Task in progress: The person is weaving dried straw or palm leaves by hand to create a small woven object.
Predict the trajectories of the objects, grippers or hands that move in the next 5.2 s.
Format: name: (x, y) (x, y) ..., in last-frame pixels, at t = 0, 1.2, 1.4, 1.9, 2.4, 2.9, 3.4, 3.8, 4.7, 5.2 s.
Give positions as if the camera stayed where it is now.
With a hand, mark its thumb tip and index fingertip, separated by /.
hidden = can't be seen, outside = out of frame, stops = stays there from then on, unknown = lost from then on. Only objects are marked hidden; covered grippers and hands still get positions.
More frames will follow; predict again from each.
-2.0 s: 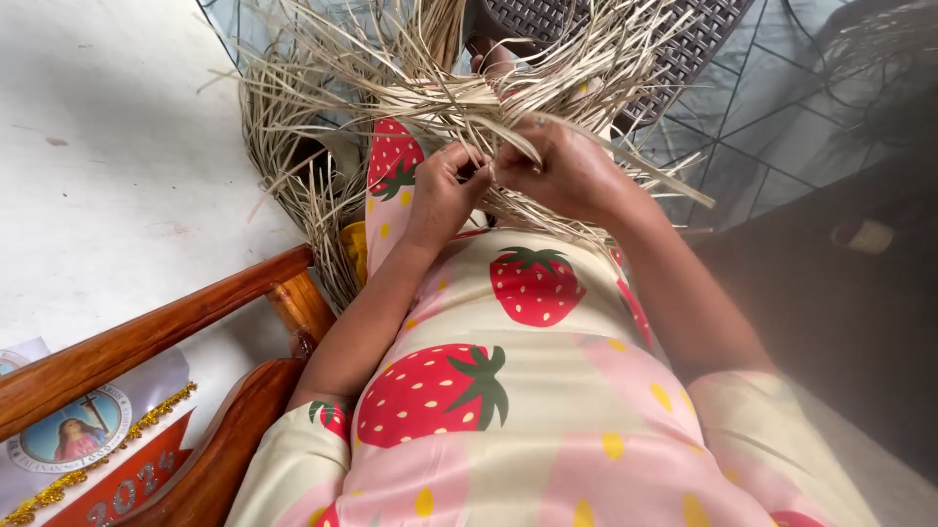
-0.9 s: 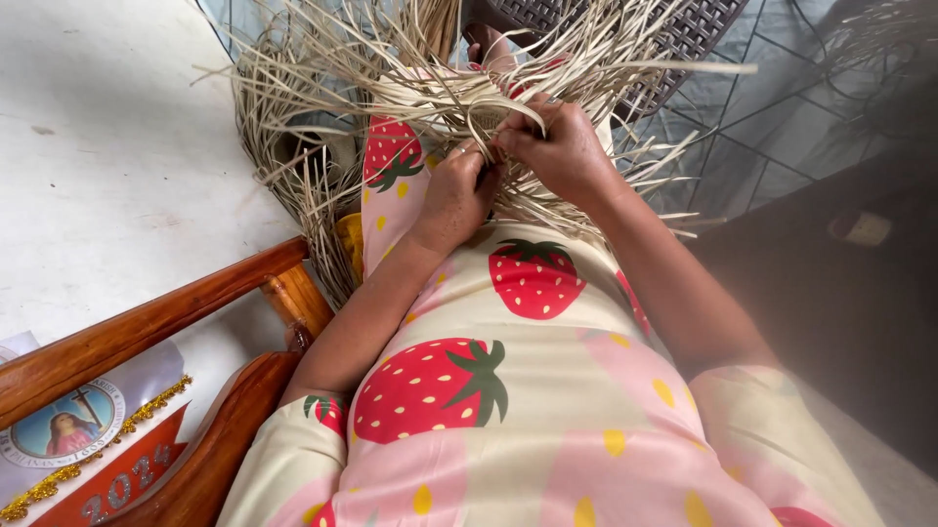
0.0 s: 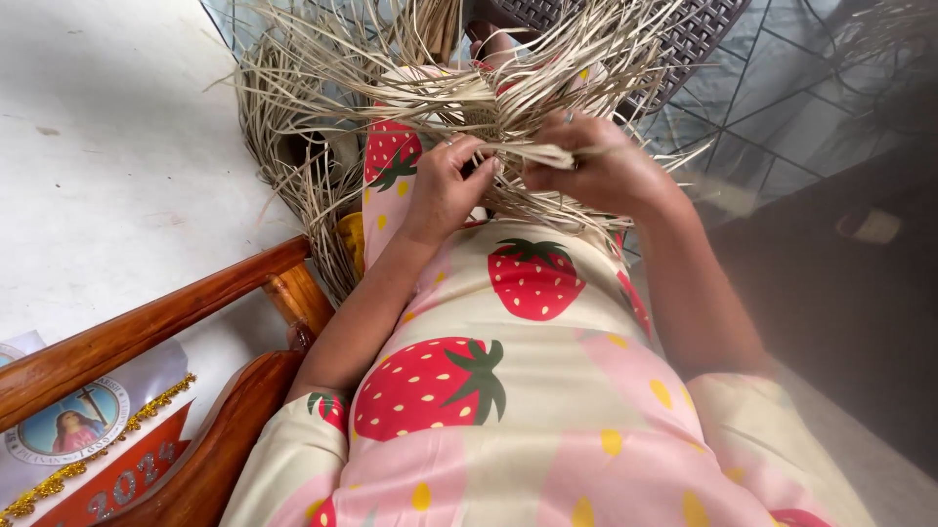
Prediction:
partly woven straw piece with loose strands: (491, 126) (490, 130) (495, 129) (488, 130) (485, 131) (496, 134) (501, 137) (499, 134) (488, 135) (474, 135)
left hand: (498, 166)/(496, 160) (498, 163)/(499, 152) (491, 160)/(491, 160) (487, 166)/(487, 148) (503, 161)/(502, 148) (482, 152)/(485, 142) (489, 149)/(479, 159) (493, 140)/(472, 162) (482, 165)/(479, 144) (464, 116)/(463, 137)
right hand: (522, 186)/(535, 178) (499, 137)/(492, 124) (511, 135)/(523, 121) (514, 151)/(502, 134) (495, 109)/(489, 107) (546, 162)/(547, 168) (574, 196)/(551, 95) (510, 223)/(510, 194) (472, 191)/(498, 203) (463, 185)/(488, 205)

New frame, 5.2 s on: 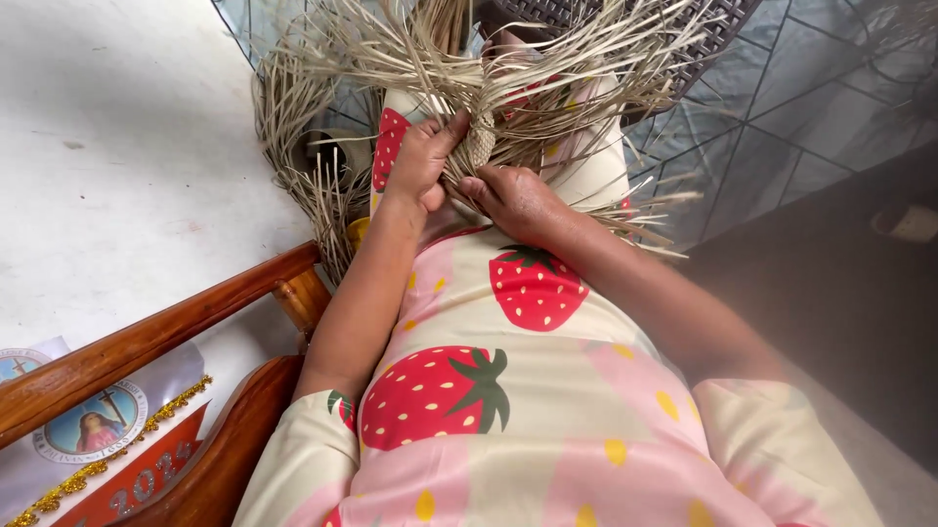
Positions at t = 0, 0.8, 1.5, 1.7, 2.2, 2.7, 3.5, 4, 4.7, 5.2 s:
left hand: (467, 112)/(465, 133) (469, 120)/(466, 139) (472, 146)/(470, 127) (478, 158)/(473, 126) (481, 156)/(476, 126) (482, 150)/(468, 128) (475, 140)/(463, 125) (471, 145)/(458, 114) (480, 164)/(480, 142) (480, 175)/(486, 155)
right hand: (465, 182)/(490, 202) (480, 168)/(489, 168) (509, 157)/(520, 138) (502, 153)/(501, 154) (483, 160)/(487, 149) (495, 156)/(495, 146) (508, 161)/(523, 183) (566, 144)/(566, 167) (507, 101)/(497, 93) (511, 133)/(495, 127)

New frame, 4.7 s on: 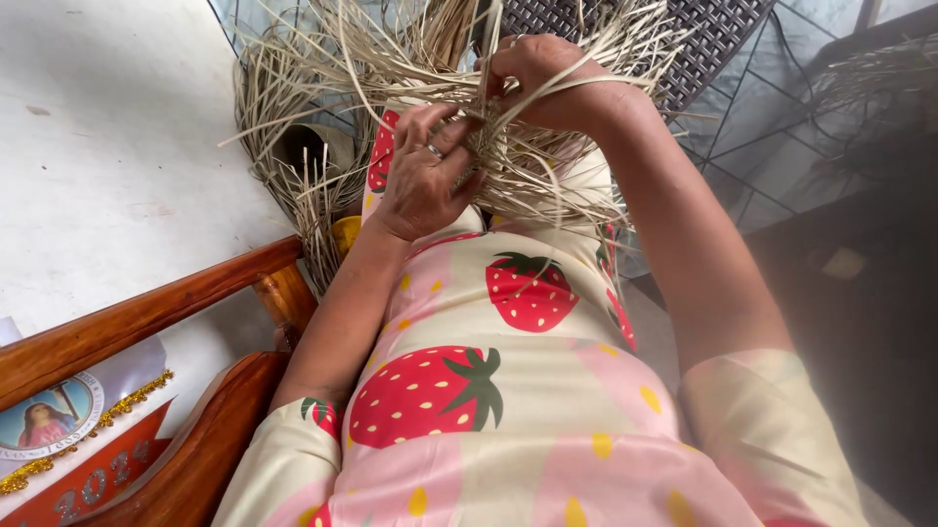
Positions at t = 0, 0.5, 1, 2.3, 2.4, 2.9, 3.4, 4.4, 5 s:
left hand: (481, 167)/(483, 145) (481, 177)/(488, 158) (467, 143)/(459, 135) (433, 157)/(444, 160) (437, 152)/(449, 149) (471, 164)/(474, 154) (452, 151)/(451, 146) (456, 166)/(461, 159) (460, 169)/(465, 178)
right hand: (510, 108)/(500, 99) (513, 138)/(498, 132) (507, 137)/(486, 128) (508, 126)/(485, 123) (506, 126)/(485, 123) (502, 119)/(488, 117) (499, 118)/(479, 122) (499, 126)/(479, 123) (514, 124)/(492, 129)

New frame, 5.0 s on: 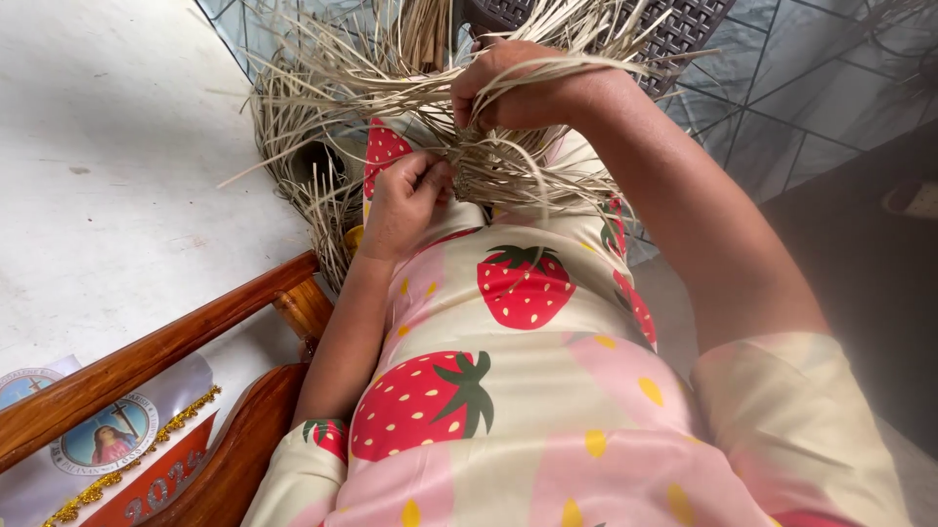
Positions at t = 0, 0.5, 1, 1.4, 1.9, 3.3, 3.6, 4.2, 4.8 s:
left hand: (445, 172)/(452, 180) (455, 159)/(448, 159) (445, 153)/(447, 155) (438, 156)/(440, 160) (436, 161)/(442, 155) (451, 180)/(456, 172) (451, 195)/(455, 182) (291, 143)/(303, 137) (442, 159)/(444, 146)
right hand: (492, 119)/(470, 128) (502, 120)/(478, 122) (494, 114)/(487, 77) (487, 143)/(494, 116) (495, 110)/(493, 101) (486, 173)/(478, 163) (488, 124)/(460, 51) (493, 122)/(469, 102) (496, 119)/(468, 104)

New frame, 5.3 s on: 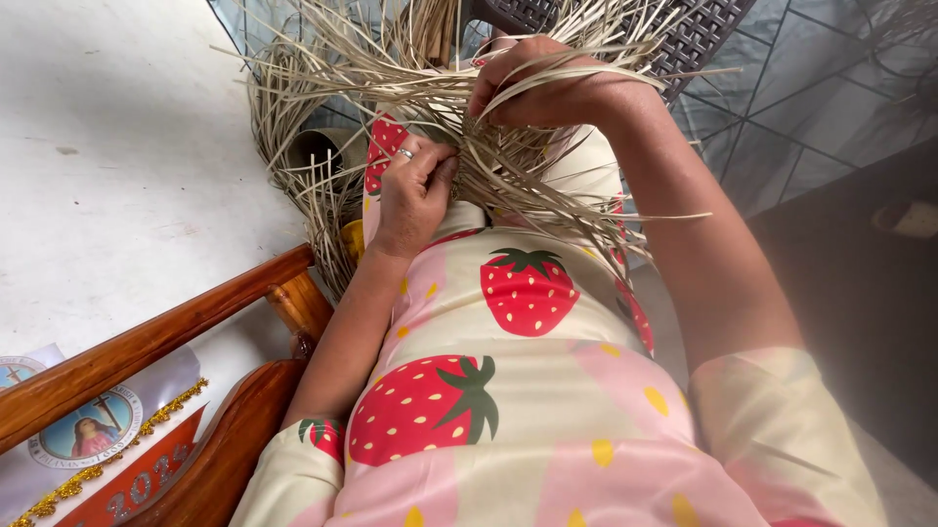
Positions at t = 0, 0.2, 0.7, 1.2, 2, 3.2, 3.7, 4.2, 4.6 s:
partly woven straw piece with loose strands: (475, 141) (477, 140) (475, 145) (474, 142) (476, 135) (475, 118) (469, 117) (465, 128) (471, 114)
left hand: (452, 166)/(455, 157) (455, 170)/(460, 162) (466, 178)/(466, 176) (471, 181)/(470, 182) (471, 162)/(473, 150) (472, 147)/(471, 144) (475, 143)/(474, 151) (439, 131)/(454, 140) (477, 150)/(471, 146)
right hand: (500, 121)/(476, 115) (501, 130)/(473, 123) (501, 143)/(476, 138) (511, 140)/(477, 129) (518, 138)/(494, 134) (524, 126)/(488, 72) (465, 146)/(460, 131) (505, 175)/(505, 158) (492, 180)/(495, 169)

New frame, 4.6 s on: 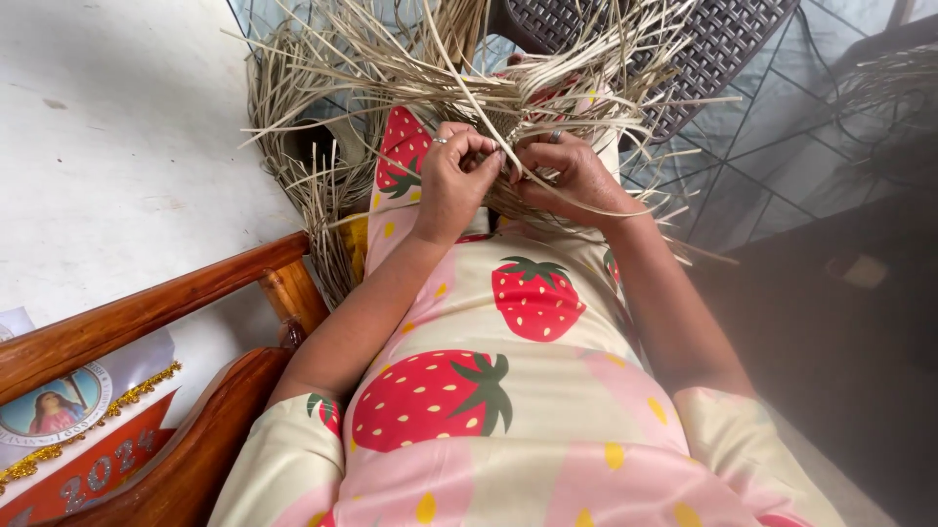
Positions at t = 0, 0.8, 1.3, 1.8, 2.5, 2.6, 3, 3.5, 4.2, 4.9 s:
partly woven straw piece with loose strands: (501, 126) (509, 133) (501, 142) (516, 141) (515, 151) (518, 148) (523, 142) (510, 139) (518, 142) (511, 148)
left hand: (501, 160)/(495, 156) (490, 158)/(490, 157) (493, 168)/(496, 166) (498, 169)/(509, 158) (517, 160)/(512, 164) (505, 155)/(504, 178) (526, 160)/(508, 167) (497, 131)/(511, 150) (506, 159)/(507, 152) (517, 164)/(516, 159)
right hand: (512, 190)/(517, 181) (513, 193)/(517, 180) (515, 236)/(518, 225) (884, 196)/(909, 187) (526, 199)/(527, 195) (522, 199)/(525, 196) (514, 215)/(527, 218) (508, 191)/(533, 196) (527, 188)/(532, 178) (570, 142)/(563, 126)

